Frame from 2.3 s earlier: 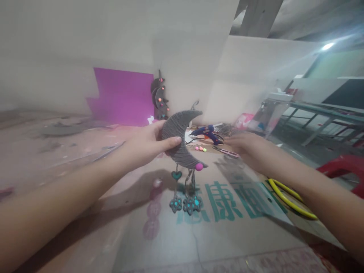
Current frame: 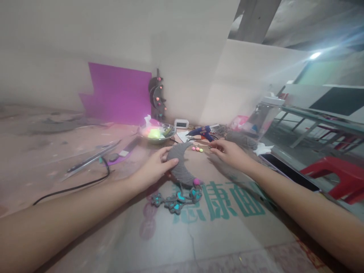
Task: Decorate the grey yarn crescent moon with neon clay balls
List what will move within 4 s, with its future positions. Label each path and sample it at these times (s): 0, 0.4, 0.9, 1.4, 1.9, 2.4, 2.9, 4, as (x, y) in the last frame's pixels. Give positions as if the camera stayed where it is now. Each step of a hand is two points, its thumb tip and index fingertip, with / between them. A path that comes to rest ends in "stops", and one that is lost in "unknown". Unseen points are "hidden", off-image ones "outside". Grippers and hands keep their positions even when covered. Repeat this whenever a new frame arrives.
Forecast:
grey yarn crescent moon with charms: (178, 164) (178, 168) (177, 173) stops
neon yellow clay ball: (201, 150) (201, 150) (201, 150) (186, 161) (187, 163) (183, 167) (184, 169) (170, 150)
neon peach clay ball: (197, 149) (197, 149) (197, 149) (183, 161) (167, 153) hidden hidden hidden
left hand: (183, 159)/(179, 149) (182, 161)/(177, 148) (178, 166)/(178, 152) (182, 165)/(181, 158) (170, 156)/(171, 154) (179, 162)/(181, 162) (183, 168)/(183, 169) (173, 153)/(171, 150)
right hand: (211, 149)/(207, 147) (198, 152)/(195, 147) (200, 150)/(199, 149) (186, 162)/(184, 160) (188, 164)/(187, 161) (186, 168)/(185, 166) (184, 170)/(185, 168) (204, 139)/(204, 133)

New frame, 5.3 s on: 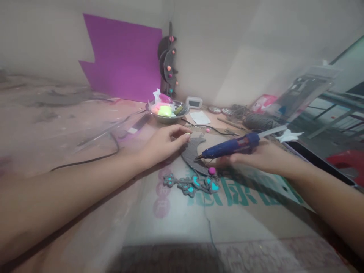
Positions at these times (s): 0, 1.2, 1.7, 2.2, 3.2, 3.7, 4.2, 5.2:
blue hot glue gun: (233, 146) (232, 146) (231, 149) (232, 148) (233, 147) (235, 142) (233, 148) (253, 91)
left hand: (191, 136)/(192, 135) (192, 140)/(193, 139) (192, 140)/(193, 139) (192, 139)/(194, 139) (193, 140)/(194, 140) (192, 140)/(193, 140) (192, 140)/(194, 141) (194, 143)/(191, 142)
right hand: (226, 157)/(224, 153) (223, 156)/(216, 149) (222, 159)/(215, 149) (223, 160)/(216, 151) (225, 158)/(217, 152) (229, 153)/(229, 155) (227, 158)/(221, 153) (242, 101)/(243, 103)

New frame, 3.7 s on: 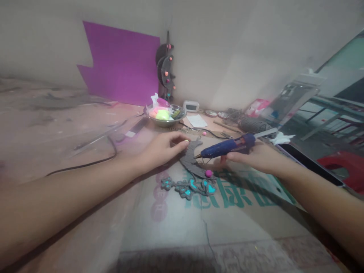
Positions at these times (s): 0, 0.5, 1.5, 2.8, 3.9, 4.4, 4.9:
neon yellow clay ball: hidden hidden (187, 144) (192, 145) (193, 152) (195, 162) (194, 162)
blue hot glue gun: (230, 146) (228, 151) (245, 97) (222, 117) stops
left hand: (189, 143)/(190, 143) (189, 143)/(191, 144) (190, 146)/(188, 145) (191, 149)/(195, 132) (192, 154)/(196, 150) (195, 163)/(197, 161) (184, 145)/(189, 146)
right hand: (224, 156)/(224, 157) (223, 161)/(217, 156) (236, 105)/(237, 107) (200, 135)/(194, 133) (210, 150)/(200, 147) (206, 149)/(200, 147) (213, 153)/(199, 155)

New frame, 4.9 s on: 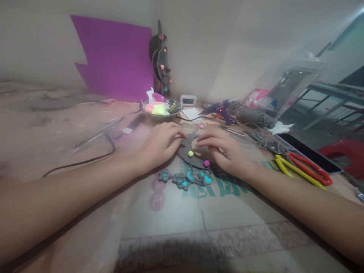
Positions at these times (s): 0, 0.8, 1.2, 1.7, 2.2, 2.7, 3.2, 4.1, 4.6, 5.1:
left hand: (181, 138)/(186, 139) (185, 146)/(186, 137) (185, 145)/(186, 137) (185, 146)/(187, 138) (191, 151)/(197, 149) (191, 154)/(198, 151) (181, 142)/(188, 138) (192, 154)/(193, 150) (185, 138)/(186, 129) (192, 160)/(191, 135)
right hand: (210, 145)/(196, 147) (204, 152)/(188, 154) (206, 153)/(188, 154) (206, 152)/(188, 154) (210, 142)/(195, 138) (208, 142)/(194, 138) (208, 150)/(192, 154) (205, 145)/(192, 146) (212, 138)/(203, 140) (205, 141)/(200, 141)

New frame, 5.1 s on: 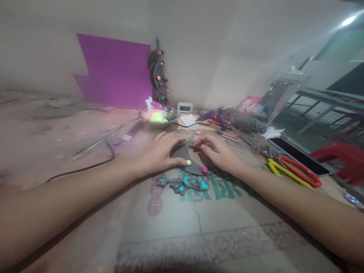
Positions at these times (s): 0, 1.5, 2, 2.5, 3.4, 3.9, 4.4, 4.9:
grey yarn crescent moon with charms: (182, 155) (196, 135) (189, 153) (189, 157) stops
neon yellow clay ball: (188, 162) (203, 150) (199, 163) stops
neon peach clay ball: hidden (175, 145) (172, 141) (171, 140) (185, 150) (185, 149) (184, 145) (184, 145)
blue hot glue gun: (213, 115) (213, 115) (213, 115) (213, 115) (223, 108) (231, 102) (221, 138) (219, 141)
left hand: (189, 165)/(188, 141) (180, 149)/(186, 144) (175, 143)/(178, 145) (172, 140)/(174, 140) (188, 151)/(187, 153) (187, 150)/(186, 151) (186, 146)/(185, 150) (185, 147)/(185, 149)
right hand: (201, 147)/(196, 146) (202, 134)/(206, 132) (198, 148)/(193, 151) (223, 138)/(229, 147) unknown

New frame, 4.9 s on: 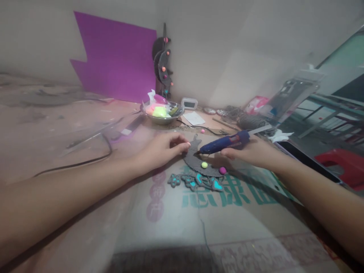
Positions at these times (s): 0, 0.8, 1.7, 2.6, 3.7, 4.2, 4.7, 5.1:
blue hot glue gun: (229, 142) (227, 143) (226, 144) (227, 143) (229, 148) (235, 131) (225, 104) (213, 112)
right hand: (219, 152)/(219, 151) (216, 153)/(216, 149) (215, 153)/(210, 142) (217, 153)/(214, 149) (217, 159)/(224, 156) (228, 136)/(230, 151) (221, 111)/(224, 110) (212, 118)/(213, 119)

